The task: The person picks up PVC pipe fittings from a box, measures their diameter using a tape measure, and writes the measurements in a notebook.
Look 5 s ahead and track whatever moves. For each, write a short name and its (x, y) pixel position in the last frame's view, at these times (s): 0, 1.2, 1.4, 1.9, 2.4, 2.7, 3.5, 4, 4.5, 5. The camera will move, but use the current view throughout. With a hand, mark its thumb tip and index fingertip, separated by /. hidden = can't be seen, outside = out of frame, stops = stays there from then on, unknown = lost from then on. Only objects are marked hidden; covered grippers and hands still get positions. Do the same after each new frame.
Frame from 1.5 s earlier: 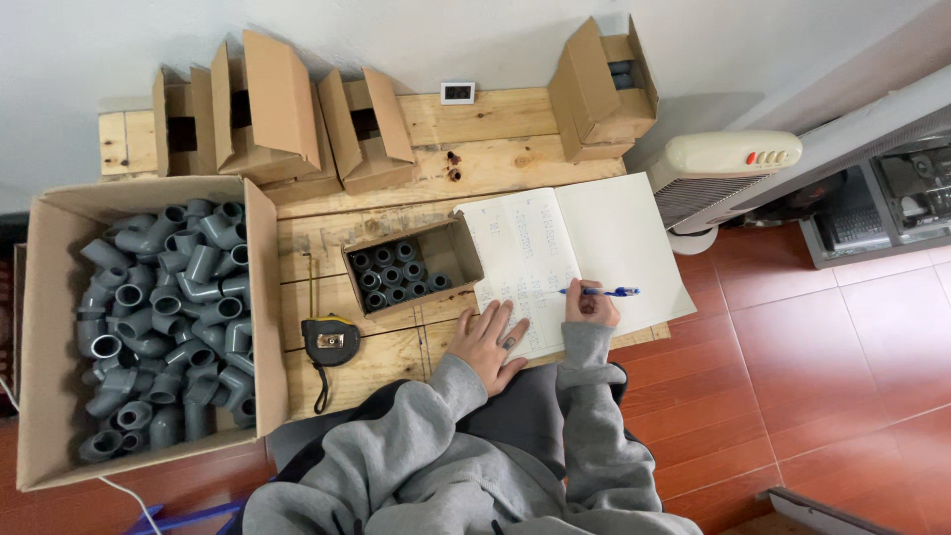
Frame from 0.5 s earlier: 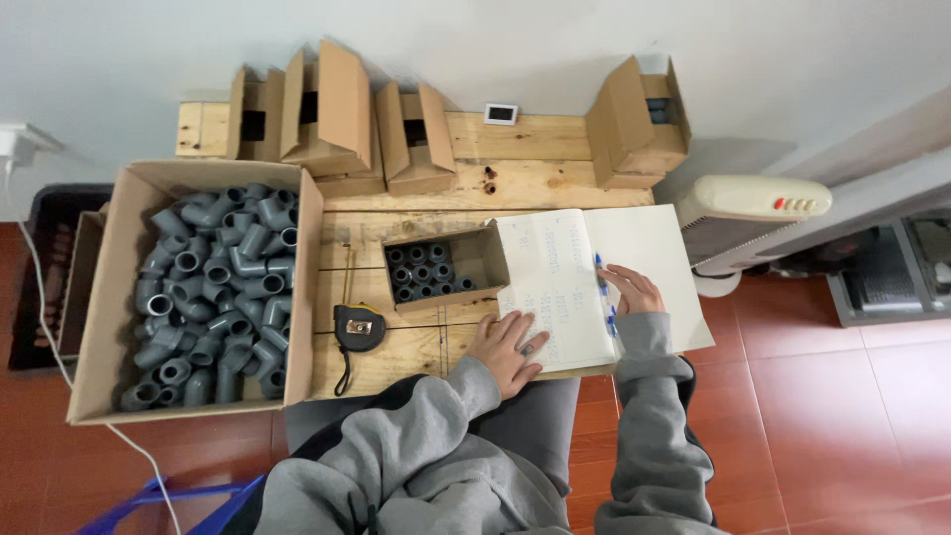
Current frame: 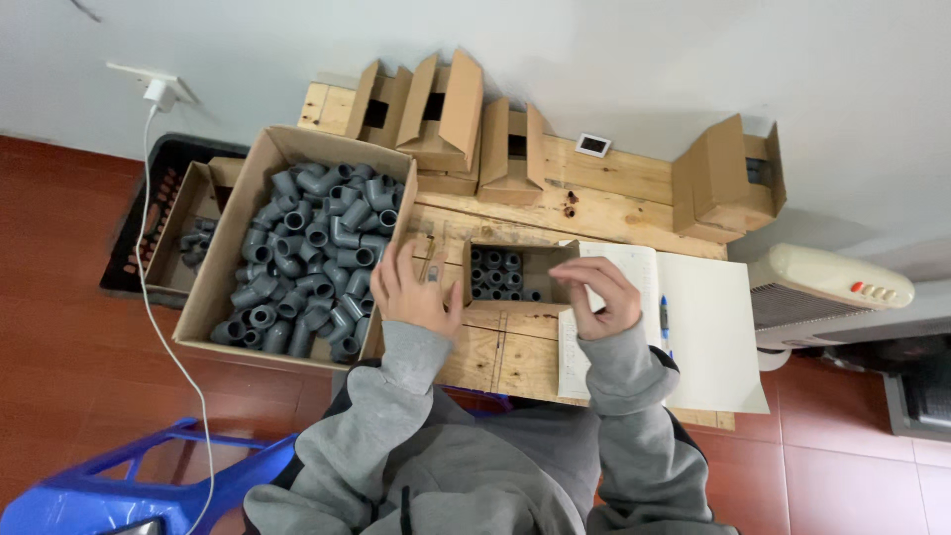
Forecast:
black and yellow tape measure: hidden hidden hidden (436, 309) (483, 289) (493, 308) (495, 316) stops
gray PVC elbow fitting: hidden (404, 246) (522, 255) (540, 260) (551, 259) (554, 256) (557, 255) (557, 257) (557, 255) (549, 258)
left hand: (458, 283)/(449, 262) (445, 298)/(434, 274) (461, 314)/(442, 285) (460, 321)/(436, 286) (492, 323)/(500, 267) (493, 341)/(515, 287) (494, 348)/(516, 303) (496, 351)/(518, 305) stops
right hand: (571, 276)/(548, 275) (394, 256)/(401, 204) (517, 265)/(532, 239) (536, 271)/(546, 247) (544, 272)/(559, 246) (540, 268)/(563, 243) (545, 268)/(564, 245) (546, 267)/(565, 246) (542, 267)/(563, 243) (551, 266)/(549, 247)

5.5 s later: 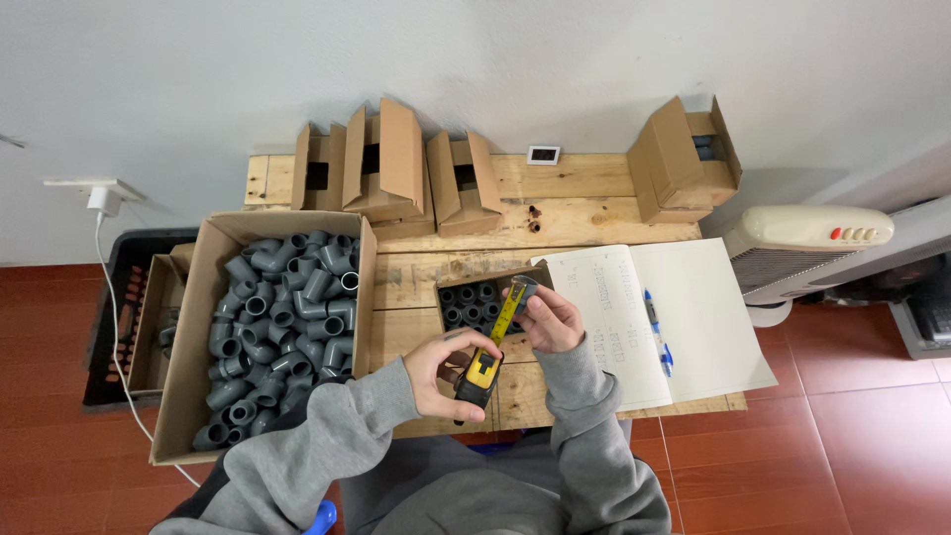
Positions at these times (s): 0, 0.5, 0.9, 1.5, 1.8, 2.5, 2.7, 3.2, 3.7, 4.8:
right hand: (530, 299)/(521, 280) (531, 299)/(522, 279) (530, 300)/(522, 279) (544, 292)/(518, 277) (549, 291)/(518, 276) (548, 292)/(518, 277) (549, 291)/(518, 277) (550, 291)/(521, 275) (532, 296)/(542, 272) (522, 299)/(537, 275)

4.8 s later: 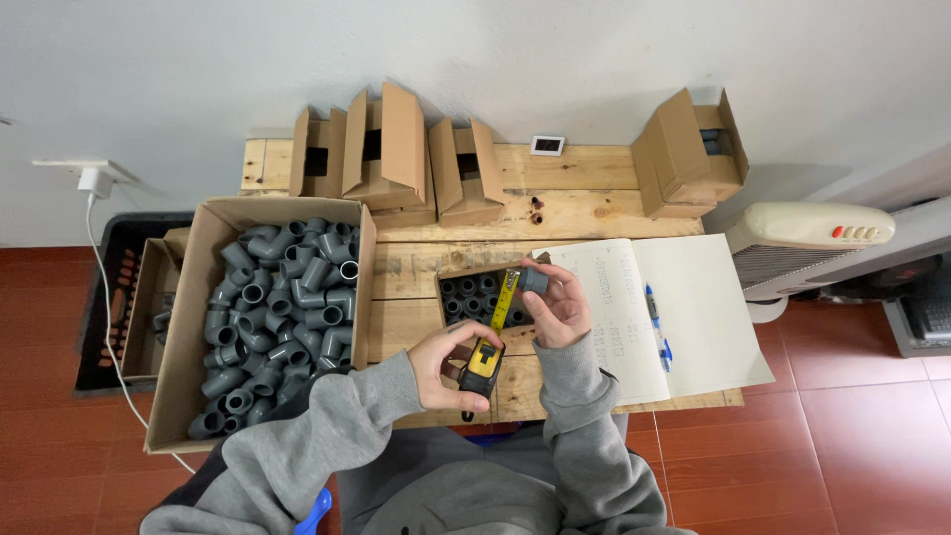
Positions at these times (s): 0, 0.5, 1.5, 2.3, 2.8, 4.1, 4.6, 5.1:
black and yellow tape measure: (481, 367) (482, 366) (483, 368) (482, 369) (482, 370) (416, 355) stops
gray PVC elbow fitting: (533, 281) (535, 279) (532, 285) (532, 285) (532, 286) (542, 289) (521, 291) (515, 297)
left hand: (488, 407)/(498, 344) (489, 407)/(498, 345) (488, 409)/(500, 347) (488, 410)/(500, 348) (489, 409)/(500, 347) (439, 366)/(406, 336) (513, 349)/(509, 330) (511, 337)/(513, 340)
right hand: (525, 292)/(541, 268) (534, 289)/(543, 256) (516, 298)/(534, 277) (518, 296)/(534, 277) (517, 297)/(535, 276) (559, 286)/(552, 274) (530, 296)/(530, 274) (519, 303)/(521, 296)

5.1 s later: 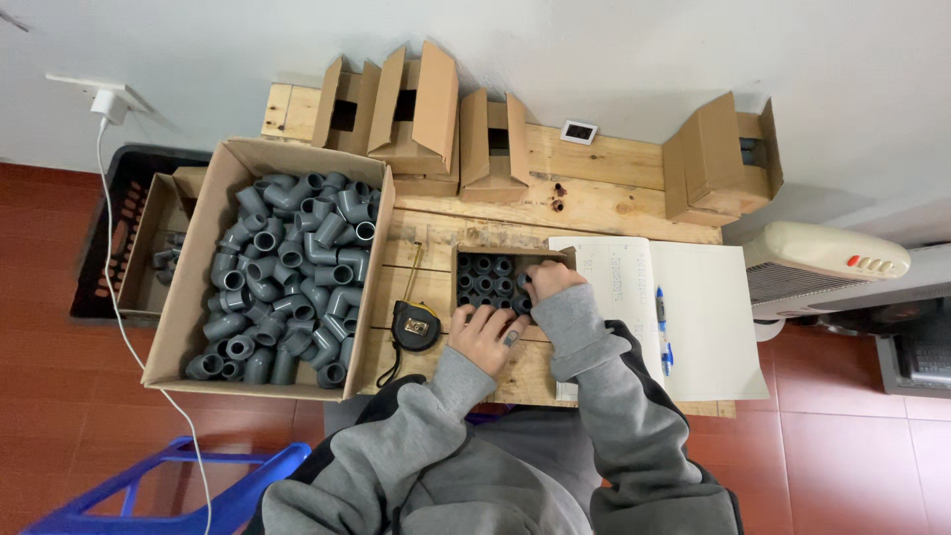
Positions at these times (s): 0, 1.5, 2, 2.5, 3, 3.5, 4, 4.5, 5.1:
blue ballpoint pen: (664, 330) (677, 316) (681, 351) (682, 353) (688, 360) (664, 342) stops
left hand: (522, 319)/(522, 323) (587, 397)/(592, 357) (587, 392)/(588, 357) (588, 387)/(589, 357) (585, 389)/(589, 360) (584, 391)/(586, 361) (546, 368)/(537, 359) (473, 349)/(454, 360) (454, 358)/(439, 346)
right hand: (529, 288)/(531, 281) (670, 319)/(663, 293) (653, 333)/(654, 328) (659, 334)/(654, 339) (671, 336)/(676, 336) (685, 337)/(660, 321) (647, 317)/(629, 309) (365, 285)/(351, 286) (287, 343)/(295, 318)

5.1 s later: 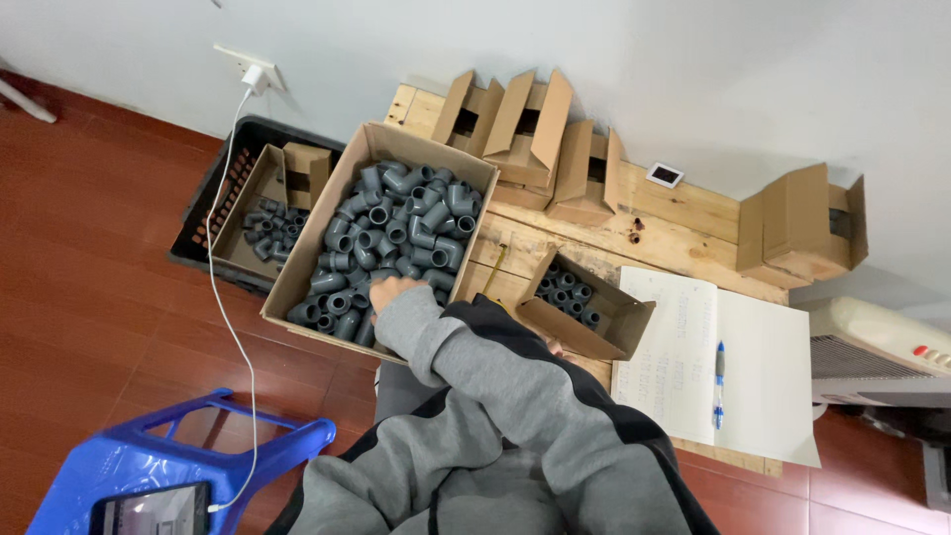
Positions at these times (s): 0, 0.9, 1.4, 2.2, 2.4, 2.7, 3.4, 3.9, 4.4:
black and yellow tape measure: (490, 325) (491, 323) (540, 315) (571, 361) stops
left hand: (523, 363)/(511, 349) (517, 346)/(496, 303) (565, 336)/(549, 280) (568, 393)/(588, 347) (570, 393)/(588, 348) (571, 393)/(588, 349) (572, 395)/(589, 348) (568, 398)/(589, 341) (566, 401)/(585, 347)
right hand: (372, 317)/(382, 296) (636, 318)/(647, 292) (627, 317)/(648, 292) (624, 312)/(644, 291) (624, 312)/(645, 293) (627, 313)/(647, 295) (627, 315)/(648, 296) (630, 312)/(633, 291) (631, 312)/(629, 288)

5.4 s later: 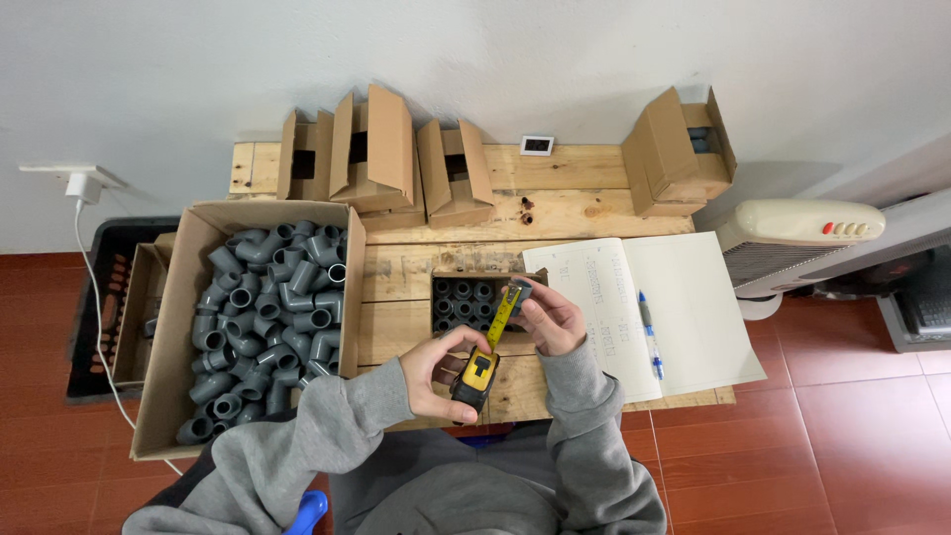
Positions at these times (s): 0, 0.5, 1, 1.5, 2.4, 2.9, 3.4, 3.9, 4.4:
right hand: (524, 301)/(518, 277) (523, 302)/(519, 271) (540, 292)/(510, 277) (540, 295)/(511, 278) (541, 296)/(514, 278) (518, 300)/(532, 276) stops

